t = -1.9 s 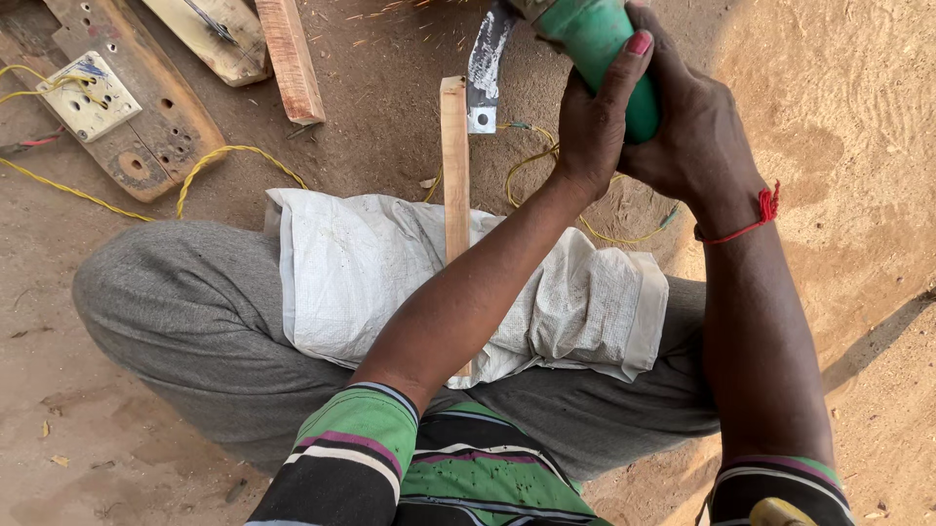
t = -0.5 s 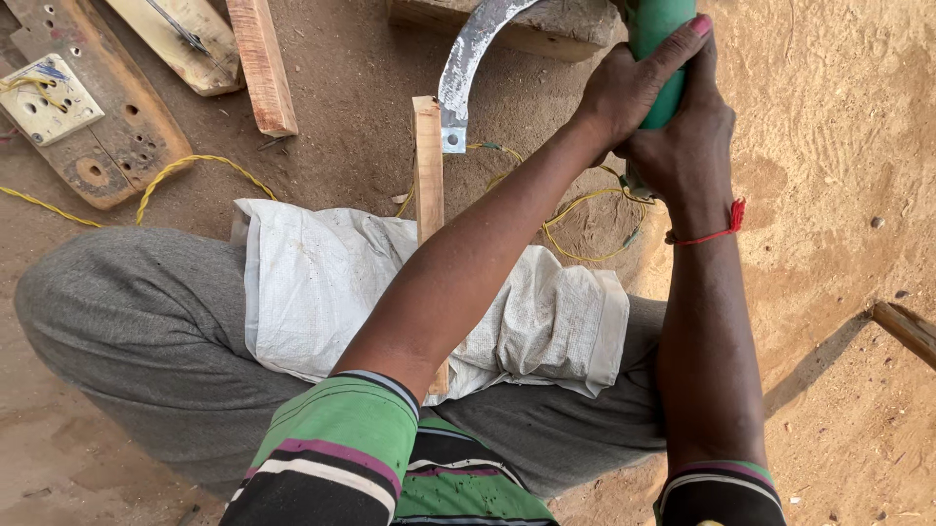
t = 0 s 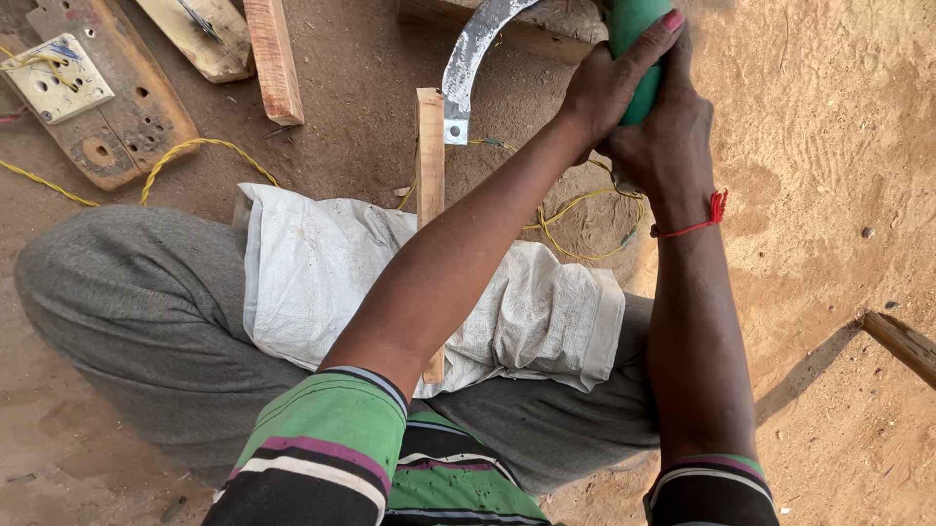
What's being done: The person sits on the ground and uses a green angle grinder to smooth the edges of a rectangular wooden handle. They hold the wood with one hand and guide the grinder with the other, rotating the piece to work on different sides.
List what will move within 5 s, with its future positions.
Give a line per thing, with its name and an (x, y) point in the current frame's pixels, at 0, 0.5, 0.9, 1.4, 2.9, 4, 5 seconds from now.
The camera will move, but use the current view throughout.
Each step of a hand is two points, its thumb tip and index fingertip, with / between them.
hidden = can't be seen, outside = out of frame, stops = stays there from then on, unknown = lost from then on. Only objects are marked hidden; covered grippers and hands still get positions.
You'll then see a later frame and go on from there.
green angle grinder: (639, 29) (597, 48) (599, 55) (603, 62) (606, 66) (581, 46) (559, 70)
wooden handle with curved blade: (431, 197) (431, 197) (431, 197) (431, 197) (431, 197) (414, 235) (433, 213)
left hand: (670, 34)/(659, 49) (640, 41)/(638, 54) (645, 53)/(632, 60) (649, 72)/(631, 68) (644, 69)/(628, 75) (437, 265)/(424, 232) (454, 251)/(422, 210)
right hand: (581, 118)/(675, 14) (565, 135)/(624, 35) (886, 181)/outside outside (591, 155)/(650, 46) (564, 141)/(609, 29) (567, 162)/(592, 54)

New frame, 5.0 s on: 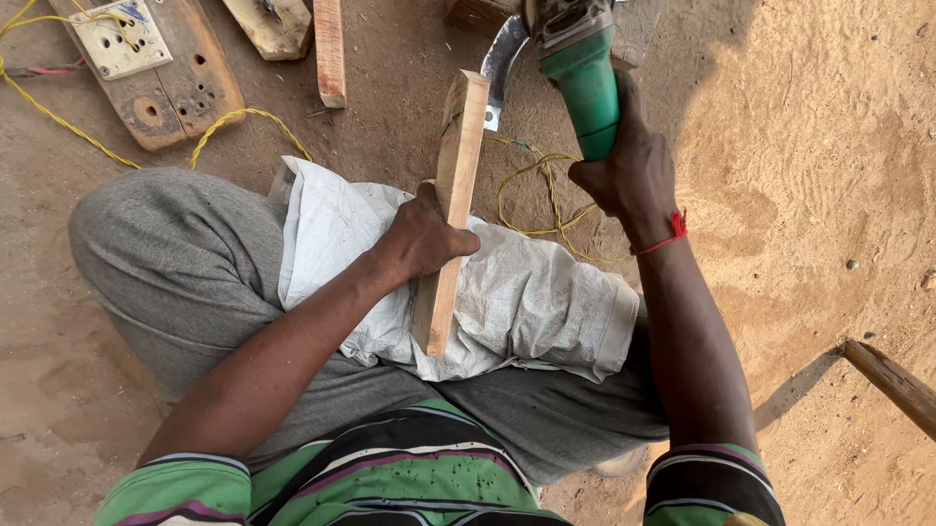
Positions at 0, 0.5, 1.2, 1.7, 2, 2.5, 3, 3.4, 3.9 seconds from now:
green angle grinder: (585, 80) (606, 70) (606, 97) (567, 123) (563, 113) (557, 123) (579, 94) (557, 113) (591, 75)
wooden handle with curved blade: (453, 205) (447, 203) (433, 203) (421, 205) (418, 206) (417, 221) (438, 245) (443, 255) (450, 260)
left hand: (471, 242)/(440, 203) (477, 223)/(447, 205) (460, 218)/(453, 211) (447, 219)/(442, 208) (442, 221)/(438, 212) (439, 227)/(434, 227) (461, 248)/(460, 248) (466, 252)/(464, 253) (473, 256)/(468, 260)
right hand: (584, 166)/(617, 69) (581, 142)/(623, 54) (580, 158)/(621, 78) (567, 196)/(583, 109) (559, 195)/(583, 110) (548, 198)/(570, 115) (557, 182)/(589, 117) (544, 184)/(573, 111) (558, 161)/(596, 110)

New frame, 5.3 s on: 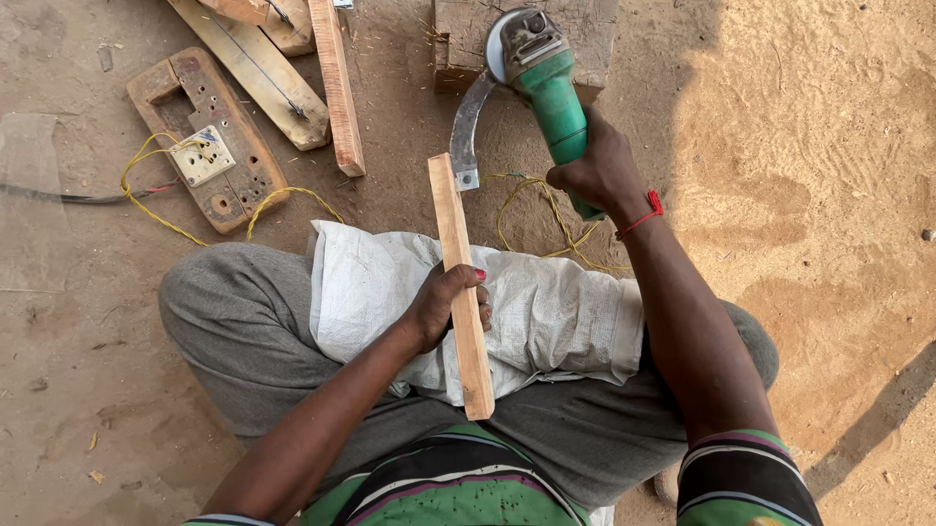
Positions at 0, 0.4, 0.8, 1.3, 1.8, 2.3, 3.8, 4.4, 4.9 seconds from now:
green angle grinder: (556, 105) (547, 125) (538, 152) (621, 85) (624, 85) (588, 91) (550, 111) (564, 100) (599, 88)
wooden handle with curved blade: (461, 278) (434, 245) (430, 244) (459, 251) (463, 252) (462, 250) (463, 252) stops
left hand: (477, 273)/(480, 276) (448, 254)/(452, 251) (445, 252)/(448, 250) (487, 279)/(441, 241) (489, 286)/(449, 243) (487, 286)/(447, 242) (486, 286)/(464, 257) (484, 276)/(455, 244) (479, 276)/(457, 254)
right hand: (553, 183)/(572, 122) (556, 198)/(565, 137) (557, 220)/(553, 153) (595, 149)/(633, 56) (598, 142)/(630, 71) (571, 148)/(592, 67) (570, 173)/(577, 86) (566, 169)/(583, 82) (590, 145)/(618, 68)

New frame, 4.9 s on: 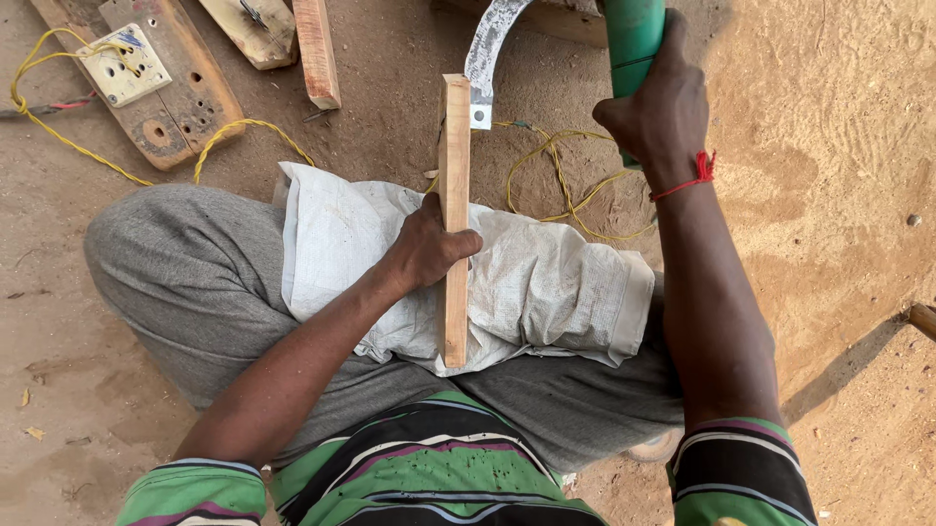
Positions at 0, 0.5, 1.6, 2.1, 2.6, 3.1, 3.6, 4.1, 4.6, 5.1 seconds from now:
green angle grinder: (635, 32) (658, 39) (636, 55) (588, 89) (583, 91) (580, 81) (587, 68) (605, 53) (626, 32) (558, 102)
wooden handle with curved blade: (455, 216) (470, 233) (493, 243) (458, 230) (442, 228) (454, 239) (470, 246) (470, 248) (473, 250) (422, 232)
left hand: (475, 240)/(450, 210) (504, 232)/(483, 233) (522, 231)/(512, 242) (478, 232)/(478, 231) (458, 232)/(459, 230) (473, 236)/(478, 237) (486, 238)/(486, 242) (488, 241)/(492, 247) (491, 244)/(493, 244) (437, 239)/(441, 234)
right hand: (612, 100)/(662, 9) (616, 99)/(665, 32) (603, 118)/(654, 45) (590, 165)/(601, 82) (587, 172)/(604, 89) (578, 159)/(601, 83) (572, 151)/(598, 78) (580, 129)/(623, 64) (593, 115)/(637, 54) (574, 188)/(570, 112)

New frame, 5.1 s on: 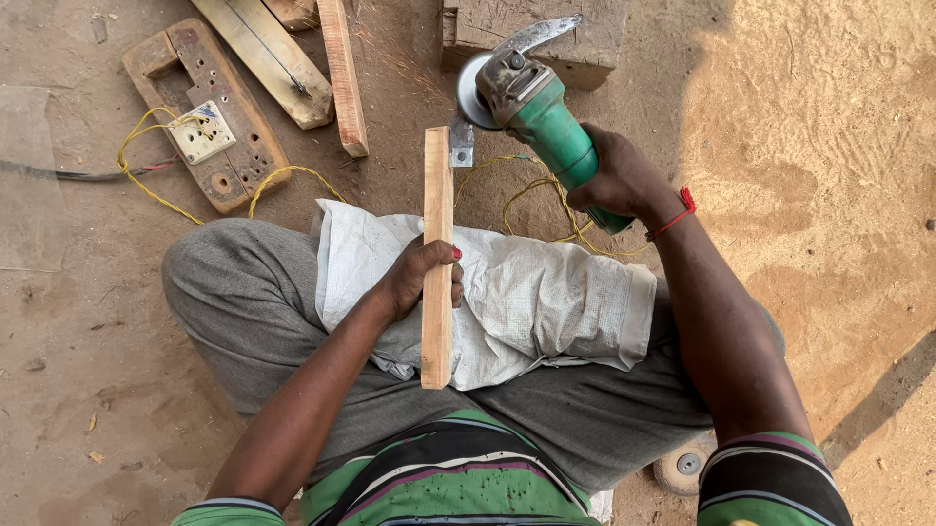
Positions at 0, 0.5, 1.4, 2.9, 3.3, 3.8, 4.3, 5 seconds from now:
green angle grinder: (550, 129) (555, 110) (571, 100) (713, 43) (581, 87) (543, 99) (563, 93) (594, 89)
wooden handle with curved blade: (437, 251) (451, 260) (464, 271) (332, 103) (300, 13) outside (316, 5) outside
left hand: (450, 255)/(455, 254) (465, 256)/(471, 262) (477, 262)/(485, 269) (176, 148)/(223, 71) outside (340, 1)/outside (343, 17)/outside (443, 13)/outside
right hand: (572, 201)/(563, 138) (560, 187)/(572, 134) (565, 168)/(589, 116) (664, 117)/(683, 79) (571, 162)/(570, 115) (550, 184)/(555, 119) (558, 167)/(560, 117) (582, 161)/(594, 119)

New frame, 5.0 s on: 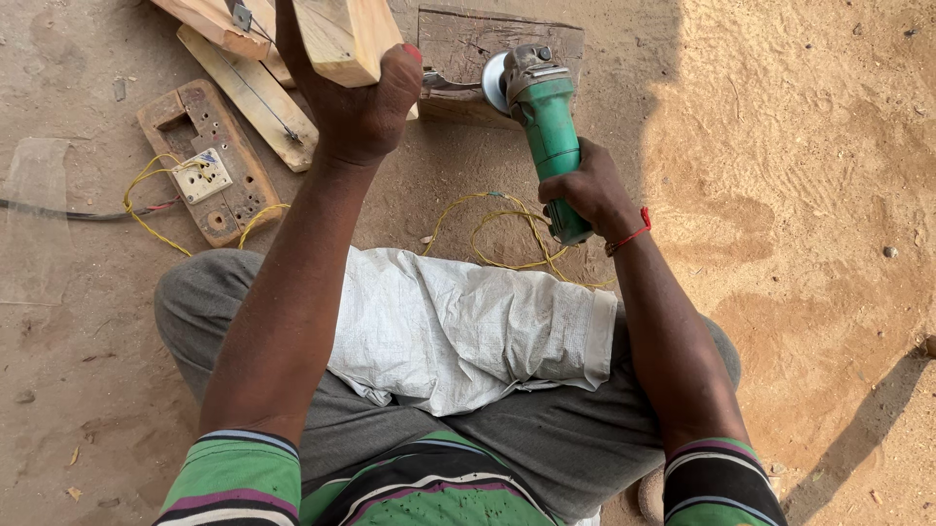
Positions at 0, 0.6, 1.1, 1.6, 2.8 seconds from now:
green angle grinder: (550, 131) (618, 117) (577, 111) (562, 113) (552, 141)
wooden handle with curved blade: (358, 37) (362, 38) (368, 132) (372, 122) hidden
left hand: (400, 67)/outside (398, 51)/outside (293, 89)/(301, 102) (396, 148)/(362, 98) unknown
right hand: (543, 194)/(554, 158) (598, 173)/(617, 151) (561, 170)/(582, 139) (544, 179)/(569, 112) (538, 179)/(567, 130)

